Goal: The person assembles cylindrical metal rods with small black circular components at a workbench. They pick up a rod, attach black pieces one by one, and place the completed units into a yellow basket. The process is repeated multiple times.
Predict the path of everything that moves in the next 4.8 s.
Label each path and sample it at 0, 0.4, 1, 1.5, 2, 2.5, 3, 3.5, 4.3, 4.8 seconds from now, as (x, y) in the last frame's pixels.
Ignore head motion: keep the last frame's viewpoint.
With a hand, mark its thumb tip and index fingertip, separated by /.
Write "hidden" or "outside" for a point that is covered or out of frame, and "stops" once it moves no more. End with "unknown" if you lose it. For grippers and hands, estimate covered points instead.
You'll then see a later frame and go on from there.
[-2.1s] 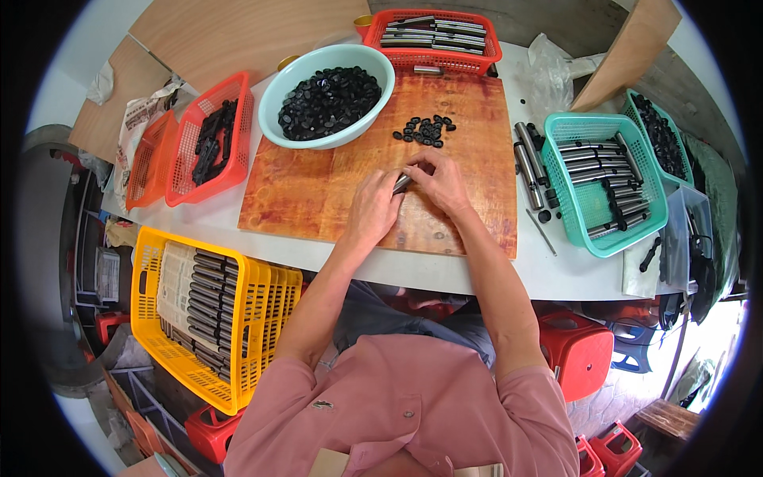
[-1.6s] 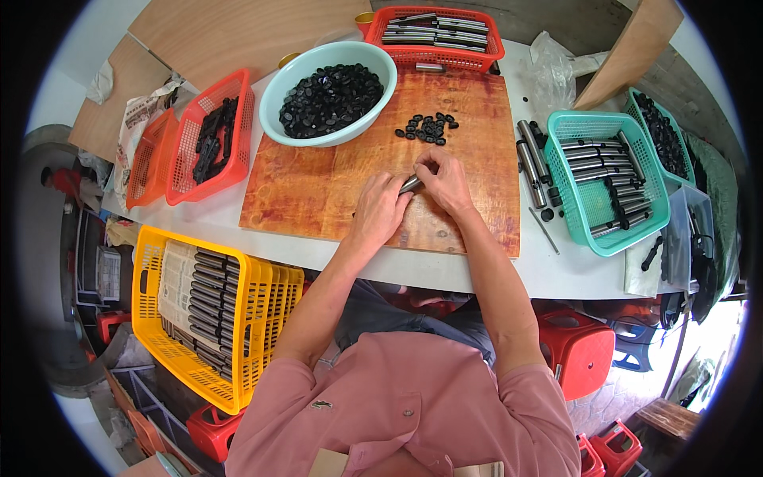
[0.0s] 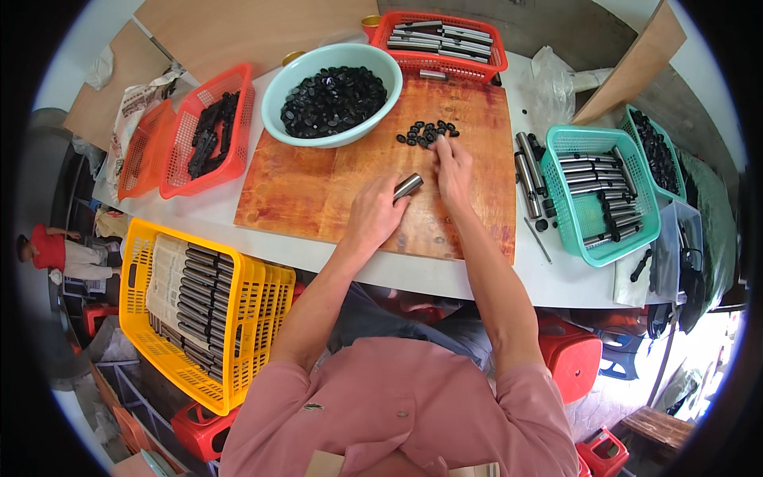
steel cylindrical rod with black fittings: (395, 194) (390, 215) (399, 226) (410, 214) (406, 236) (407, 252) (407, 247) (402, 240) (407, 206) (409, 205)
left hand: (405, 194)/(398, 182) (383, 185)/(404, 189) (409, 207)/(413, 204) (420, 223)/(412, 193) (410, 222)/(424, 215) (418, 239)/(434, 235) (416, 228)/(429, 233) (410, 219)/(424, 224) (415, 210)/(420, 191) (418, 210)/(415, 197)
right hand: (436, 141)/(430, 155) (438, 196)/(439, 203) (433, 200)/(436, 202) (419, 216)/(423, 206) (438, 221)/(435, 205) (430, 251)/(417, 225) (441, 233)/(438, 204) (448, 234)/(449, 210) (433, 194)/(430, 184) (433, 197)/(431, 188)

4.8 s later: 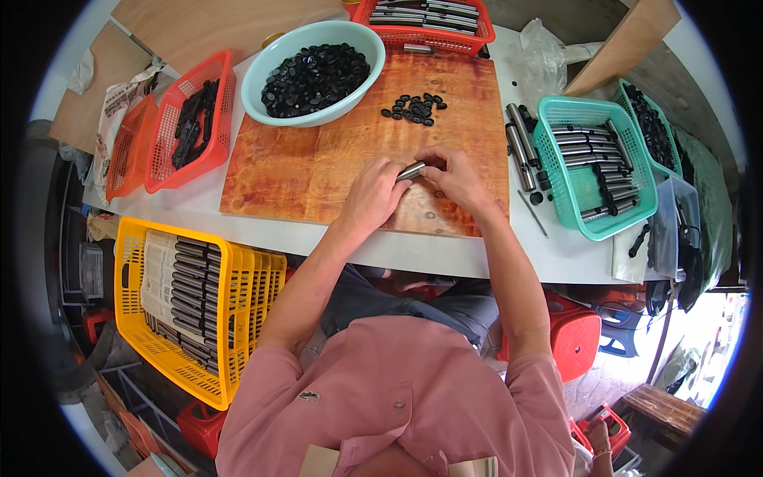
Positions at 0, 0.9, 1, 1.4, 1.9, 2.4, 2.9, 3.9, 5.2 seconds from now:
steel cylindrical rod with black fittings: (397, 179) (398, 177) (401, 178) (391, 174) (397, 175) (396, 173) (293, 260) (185, 337) (188, 334)
left hand: (406, 184)/(404, 170) (400, 186)/(394, 177) (400, 188)/(394, 179) (394, 178)/(387, 169) (396, 184)/(390, 175) (408, 181)/(401, 169) (301, 236)/(308, 226) (190, 327)/(181, 325) (184, 337)/(178, 331)
right hand: (422, 170)/(420, 161) (390, 139)/(398, 138) (391, 139)/(397, 139) (389, 133)/(392, 132) (392, 137)/(396, 138) (409, 122)/(411, 132) (428, 108)/(428, 119) (424, 111)/(433, 126) (425, 115)/(434, 126)

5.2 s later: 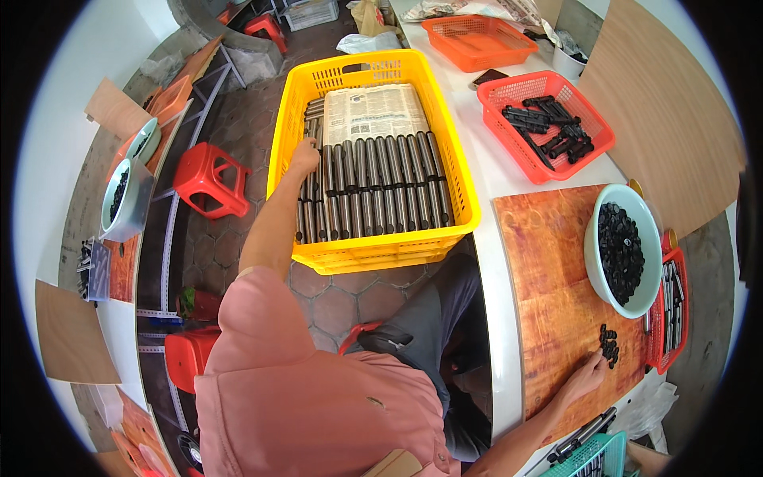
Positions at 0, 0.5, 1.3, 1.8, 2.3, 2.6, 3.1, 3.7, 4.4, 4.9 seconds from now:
steel cylindrical rod with black fittings: (568, 444) (568, 444) (568, 444) (580, 431) (593, 418) (537, 414) (551, 396) (552, 380) (556, 367) (555, 366)
left hand: (312, 152)/(315, 141) (347, 116)/(349, 106) (551, 330)/(565, 313) (549, 330)/(561, 315) (555, 345)/(562, 339) (551, 386)/(548, 392) (548, 393)/(554, 392) (555, 374)/(558, 377) (560, 357)/(559, 361) (560, 359)/(560, 362)
right hand: (602, 351)/(592, 358) (595, 348)/(587, 354) (597, 349)/(595, 348) (563, 439)/(566, 443) (565, 439)/(576, 440) (552, 414)/(568, 402) (573, 390)/(582, 377) (581, 381)/(584, 375) (592, 359)/(598, 360) (594, 360)/(598, 359)

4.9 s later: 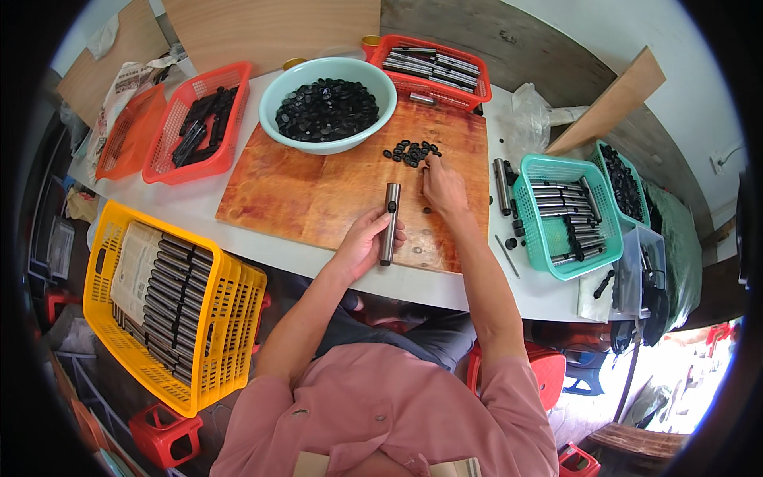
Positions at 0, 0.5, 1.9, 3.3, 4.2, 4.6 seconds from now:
steel cylindrical rod with black fittings: (389, 224) (391, 222) (405, 227) (401, 212) (402, 218) (398, 219)
small black oval button: (426, 166) (439, 181) (411, 211) hidden hidden hidden
left hand: (388, 214)/(395, 214) (391, 211)/(399, 213) (404, 213)/(415, 202) (406, 218)/(413, 196) (411, 221)/(407, 210) (411, 223)/(407, 213)
right hand: (427, 171)/(429, 166) (447, 180)/(444, 171) (417, 219)/(418, 207) (427, 204)/(421, 194) (425, 205)/(423, 201) (412, 177)/(422, 173)

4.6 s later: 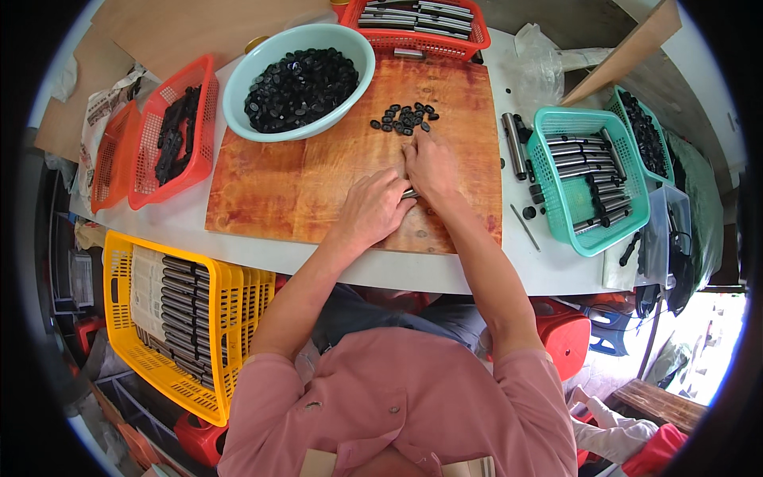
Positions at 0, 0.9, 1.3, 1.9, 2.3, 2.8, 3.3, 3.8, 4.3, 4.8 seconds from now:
steel cylindrical rod with black fittings: (396, 198) (395, 199) (394, 205) (388, 186) (375, 201) (377, 209) (389, 203) (389, 204) (387, 212) (385, 222)
left hand: (411, 202)/(404, 191) (410, 204)/(403, 189) (409, 209)/(401, 197) (398, 185)/(390, 171) (367, 171)/(386, 182) (376, 179)/(392, 192) (389, 185)/(400, 181) (394, 192)/(395, 171) (391, 189)/(406, 202) (395, 193)/(408, 208)
right hand: (407, 146)/(418, 139) (410, 144)/(418, 136) (412, 148)/(418, 138) (434, 135)/(435, 142) (419, 180)/(422, 179) (416, 183)/(419, 182) (399, 196)/(405, 182) (404, 193)/(405, 190) (425, 198)/(423, 187) (425, 203)/(419, 195)

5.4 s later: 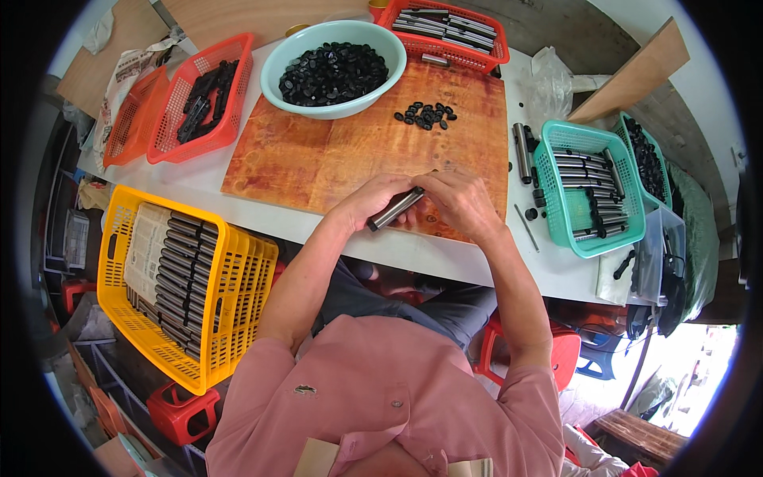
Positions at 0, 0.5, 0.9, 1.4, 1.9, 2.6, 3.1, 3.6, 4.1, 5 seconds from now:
steel cylindrical rod with black fittings: (397, 207) (400, 198) (402, 197) (413, 187) (409, 178) (407, 183) (402, 190) (407, 195) (298, 205) (180, 318)
left hand: (414, 178)/(425, 195) (411, 175)/(421, 191) (414, 174)/(423, 192) (429, 190)/(426, 181) (416, 186)/(418, 166) (419, 189)/(415, 177) (422, 192)/(414, 180) (423, 198)/(416, 186) (292, 191)/(295, 173) (174, 314)/(176, 319)
right hand: (433, 197)/(422, 181) (444, 179)/(446, 162) (445, 183)/(447, 173) (446, 176)/(443, 168) (436, 172)/(433, 159) (429, 150)/(434, 154) (421, 147)/(430, 148) (427, 149)/(432, 151) (457, 121)/(453, 134) (450, 128)/(454, 134)

